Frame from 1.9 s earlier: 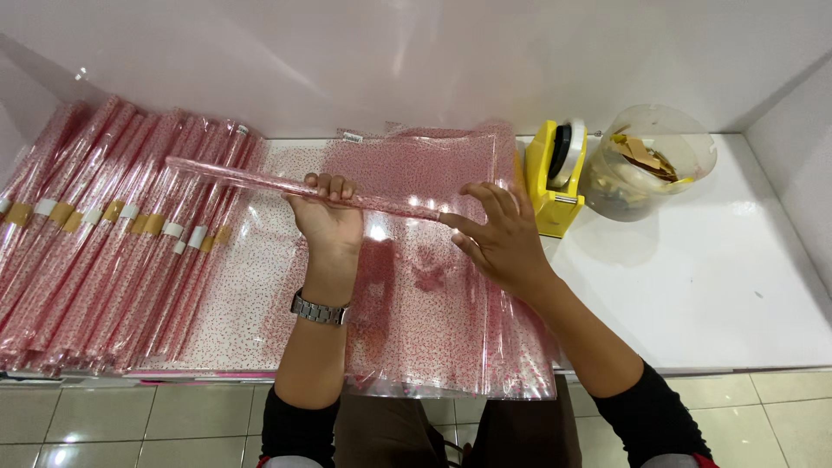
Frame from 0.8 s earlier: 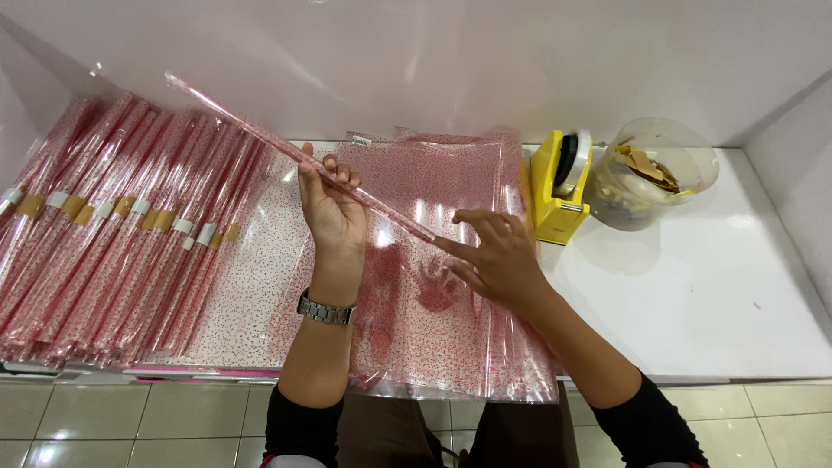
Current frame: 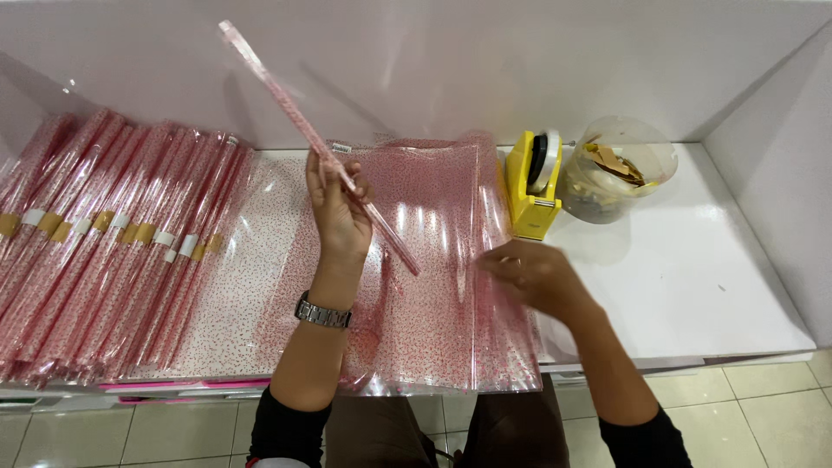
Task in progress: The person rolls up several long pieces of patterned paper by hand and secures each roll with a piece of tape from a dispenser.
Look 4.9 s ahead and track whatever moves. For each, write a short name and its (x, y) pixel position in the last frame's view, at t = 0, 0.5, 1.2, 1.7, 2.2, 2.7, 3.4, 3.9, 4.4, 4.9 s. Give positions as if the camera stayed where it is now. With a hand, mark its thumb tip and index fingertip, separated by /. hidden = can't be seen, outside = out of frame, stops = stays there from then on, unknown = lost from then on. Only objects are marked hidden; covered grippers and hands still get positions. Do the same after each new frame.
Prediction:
rolled pink patterned wrapping sheet: (335, 169) (417, 184) (416, 175) (418, 186) (434, 193) (440, 197) (444, 197) (442, 194) (445, 193) (456, 194)
small tan paper strip: hidden (601, 148) (615, 122) (445, 184) (454, 197) (453, 201) (452, 204) (433, 198) (426, 196) (450, 203)
left hand: (324, 168)/(317, 148) (419, 194)/(412, 168) (424, 199)/(408, 170) (420, 199)/(405, 171) (434, 210)/(421, 176) (439, 211)/(432, 183) (443, 214)/(434, 182) (441, 211)/(429, 208) (444, 211)/(411, 205) (447, 216)/(431, 212)
right hand: (493, 277)/(482, 270) (602, 157)/(605, 144) (639, 124)/(620, 111) (454, 194)/(450, 180) (463, 196)/(462, 187) (457, 193)/(459, 193) (455, 204)/(459, 196) (446, 205)/(458, 162) (448, 203)/(458, 165) (454, 202)/(458, 152)

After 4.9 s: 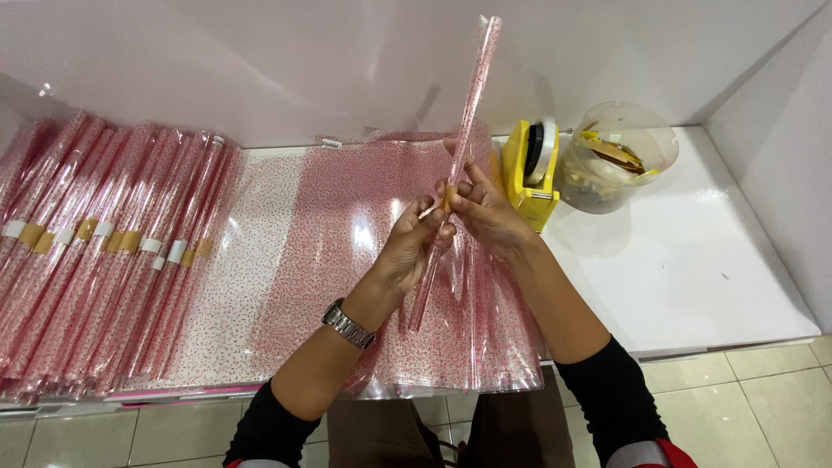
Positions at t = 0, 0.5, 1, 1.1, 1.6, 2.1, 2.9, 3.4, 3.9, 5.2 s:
rolled pink patterned wrapping sheet: (451, 190) (456, 193) (446, 190) (439, 188) (439, 189) (440, 191) (444, 193) (442, 193) (442, 193) (522, 194)
small tan paper strip: (446, 199) (451, 201) (444, 197) (437, 194) (438, 193) (440, 196) (443, 198) (439, 198) (440, 199) (518, 201)
left hand: (442, 213)/(427, 208) (448, 209)/(454, 204) (436, 206)/(439, 206) (428, 201)/(427, 203) (431, 200)/(434, 192) (434, 201)/(435, 187) (439, 205)/(414, 198) (438, 204)/(409, 197) (437, 203)/(408, 198) (483, 264)/(488, 246)
right hand: (449, 198)/(452, 146) (454, 203)/(453, 147) (440, 205)/(448, 154) (469, 195)/(473, 143) (552, 182)/(549, 183) (553, 186)/(546, 198) (491, 229)/(498, 223) (447, 189)/(460, 195) (442, 196)/(461, 202) (509, 197)/(515, 157)

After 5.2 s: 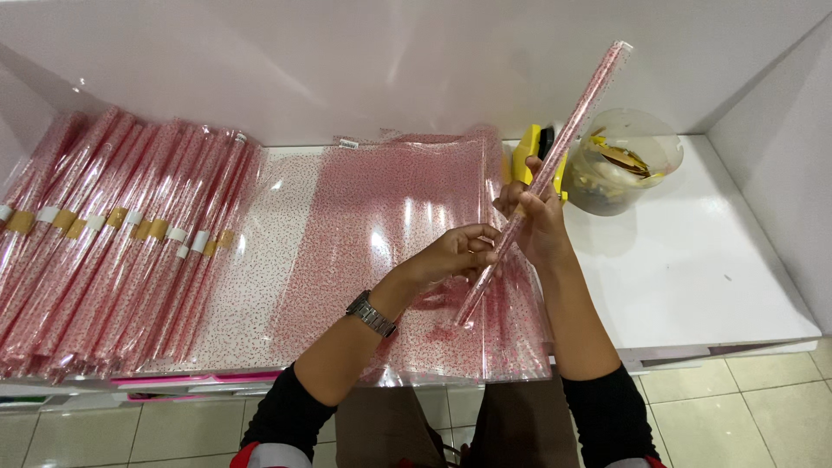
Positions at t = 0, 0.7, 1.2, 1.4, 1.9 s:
rolled pink patterned wrapping sheet: (536, 192) (391, 165) (61, 208) (37, 223) (45, 233)
small tan paper strip: (532, 199) (388, 167) (60, 210) (37, 223) (45, 233)
left hand: (496, 260)/(501, 244) (360, 233)/(359, 195) (56, 274)/(37, 248) (57, 274)/(44, 249) (169, 274)/(139, 242)
right hand: (523, 196)/(528, 159) (548, 169)/(524, 157) (529, 169)/(506, 169) (528, 170)/(502, 167) (494, 193)/(489, 185)

